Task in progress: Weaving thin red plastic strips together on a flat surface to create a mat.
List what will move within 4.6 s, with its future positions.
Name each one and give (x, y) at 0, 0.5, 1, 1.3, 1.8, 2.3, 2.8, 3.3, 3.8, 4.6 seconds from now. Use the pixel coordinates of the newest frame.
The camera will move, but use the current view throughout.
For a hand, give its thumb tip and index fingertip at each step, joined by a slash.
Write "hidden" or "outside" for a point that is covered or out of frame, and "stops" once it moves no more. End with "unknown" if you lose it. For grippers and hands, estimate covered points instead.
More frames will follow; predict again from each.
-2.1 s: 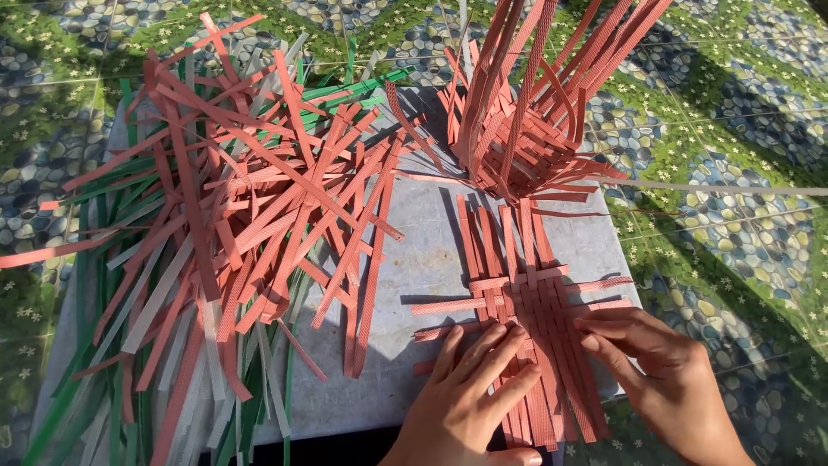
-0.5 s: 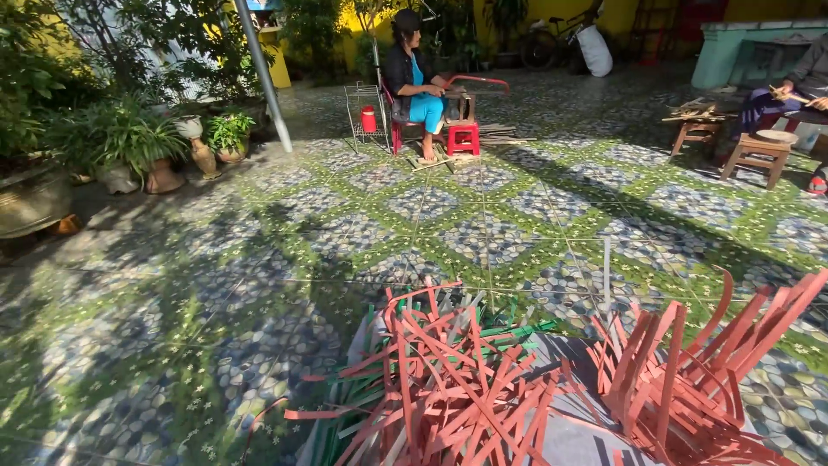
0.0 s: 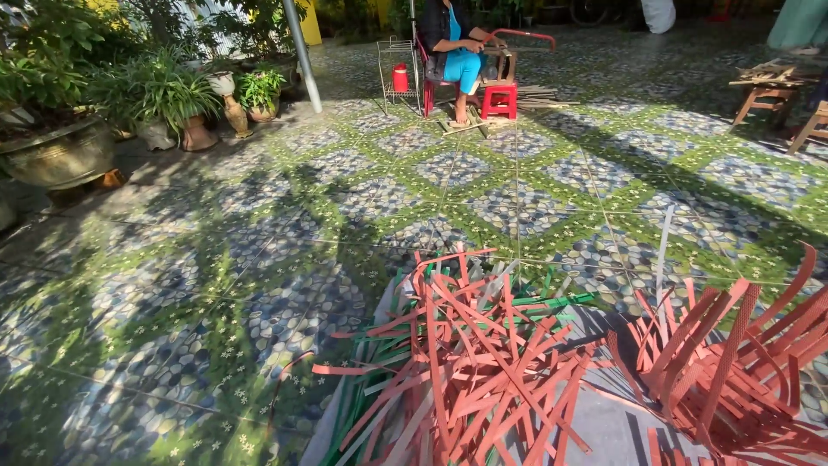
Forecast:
flat woven red strip mat: (675, 457) outside outside outside outside stops

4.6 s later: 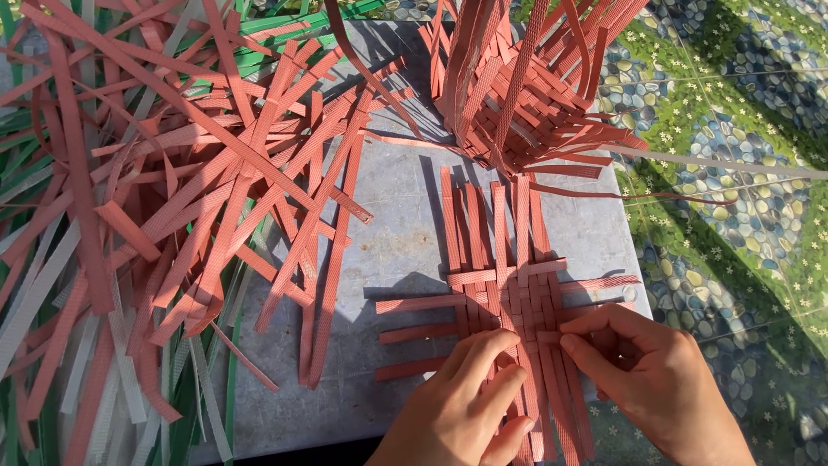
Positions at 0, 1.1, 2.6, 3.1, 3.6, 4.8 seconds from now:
left hand: (529, 417)/(520, 379) (520, 411)/(521, 380) (535, 408)/(531, 356) (531, 402)/(530, 367) (529, 415)/(527, 364) (528, 411)/(533, 349)
right hand: (572, 343)/(565, 342) (554, 365)/(542, 354) (558, 362)/(532, 349) (593, 347)/(585, 348) (583, 347)/(583, 355) (569, 346)/(605, 355)

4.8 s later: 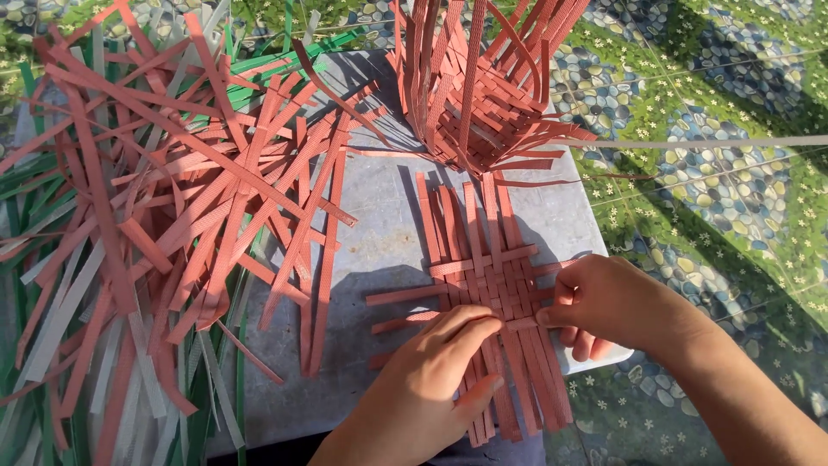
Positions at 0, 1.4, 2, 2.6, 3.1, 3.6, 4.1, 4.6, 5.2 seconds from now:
left hand: (501, 373)/(505, 322) (416, 374)/(438, 346) (480, 327)/(471, 335) (475, 339)/(476, 334) (481, 320)/(478, 330) (493, 327)/(470, 324) (489, 327)/(473, 335) (463, 325)/(475, 327) (464, 331)/(463, 335)
right hand: (541, 320)/(572, 323) (511, 338)/(492, 306) (512, 336)/(495, 300) (515, 351)/(495, 307) (516, 347)/(492, 307) (517, 347)/(494, 313) (509, 326)/(497, 313) stops

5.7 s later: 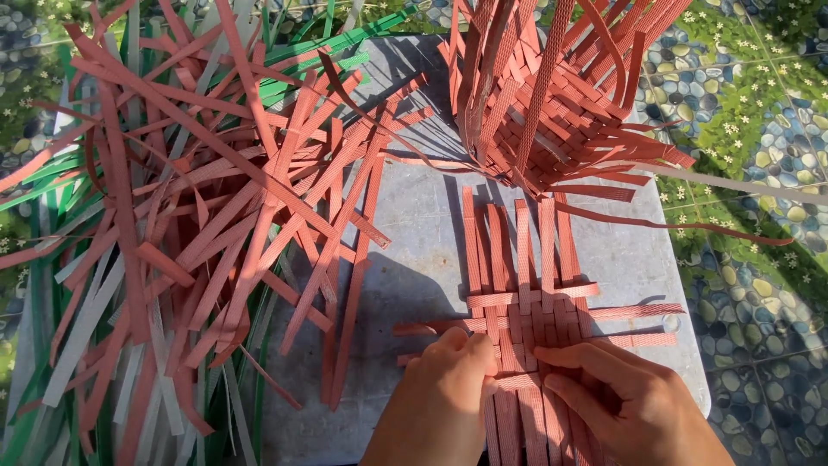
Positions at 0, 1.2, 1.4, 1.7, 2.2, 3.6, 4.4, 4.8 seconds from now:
flat woven red strip mat: (534, 338) (538, 348) (537, 358) (534, 358) (543, 377) (544, 343) (574, 311) (587, 319)
left hand: (456, 387)/(488, 388) outside outside outside outside/(511, 458) (534, 452)/(541, 397) (591, 465)/(592, 396) (592, 410)/(596, 352)
right hand: (554, 385)/(538, 359) (561, 395)/(543, 364) (567, 407)/(542, 370) (585, 420)/(533, 375) (617, 413)/(563, 366) (660, 435)/(664, 375) (672, 439)/(670, 433) (712, 415)/(687, 394)

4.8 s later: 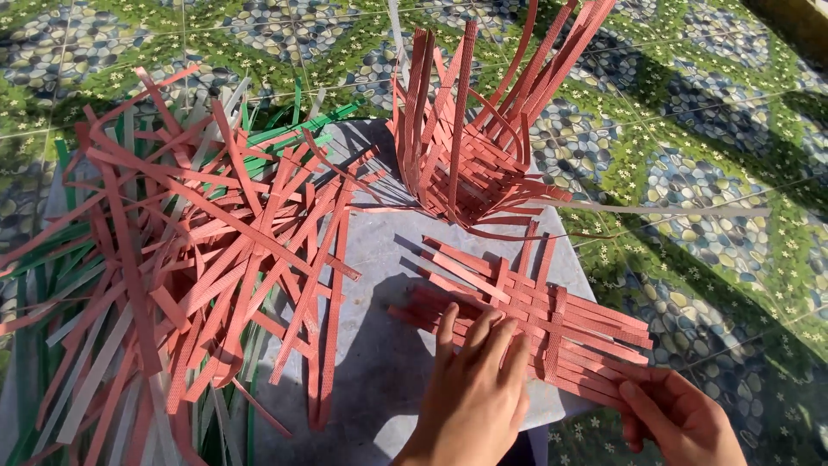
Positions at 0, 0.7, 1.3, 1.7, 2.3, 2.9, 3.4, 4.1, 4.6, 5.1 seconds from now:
flat woven red strip mat: (524, 321) (488, 340) (480, 336) (478, 334) (477, 332) (476, 332) (474, 333) (461, 335) stops
left hand: (533, 384)/(528, 337) (478, 395)/(442, 301) (430, 340)/(437, 308) (480, 396)/(441, 322) (473, 394)/(442, 331) (480, 394)/(441, 300) (477, 418)/(435, 287) (459, 407)/(411, 274) (452, 393)/(421, 326) (453, 394)/(421, 327)
right hand: (630, 386)/(612, 375) (595, 337)/(605, 312) (523, 385)/(488, 292) (528, 383)/(495, 293) (526, 378)/(490, 281) (526, 379)/(489, 269) (523, 379)/(491, 269) (465, 422)/(431, 275) (463, 419)/(424, 273) (467, 418)/(426, 284)

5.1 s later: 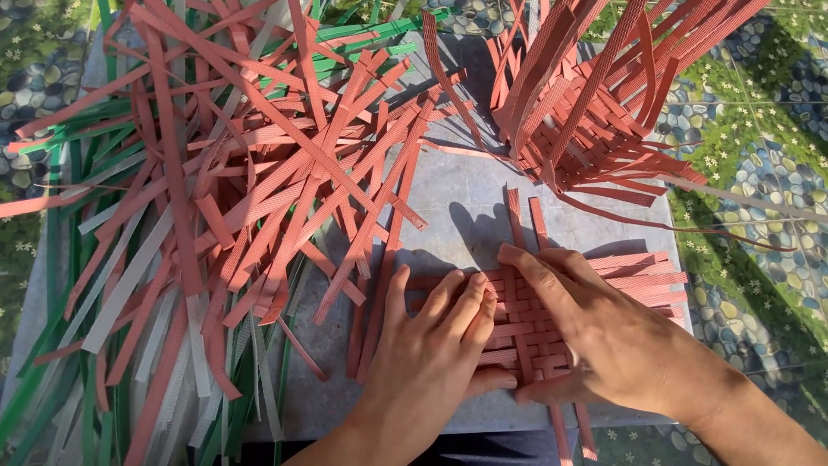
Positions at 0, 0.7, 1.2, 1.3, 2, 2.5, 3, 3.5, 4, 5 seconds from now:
flat woven red strip mat: (534, 322) (532, 325) (532, 327) (532, 328) (543, 328) (545, 325) (548, 329) (553, 318) (555, 319) (559, 314)
left hand: (511, 380)/(490, 301) (512, 383)/(487, 303) (512, 385)/(484, 305) (510, 383)/(484, 307) (502, 351)/(502, 313) (501, 341)/(506, 313) (542, 366)/(502, 308) (528, 354)/(514, 296) (559, 369)/(512, 309) (542, 351)/(513, 297)
right hand: (521, 408)/(508, 254) (530, 404)/(513, 242) (524, 398)/(506, 256) (524, 398)/(505, 258) (518, 406)/(513, 251) (519, 407)/(516, 250) (557, 417)/(582, 248) (600, 377)/(596, 248) (593, 381)/(590, 242) (613, 355)/(636, 261)

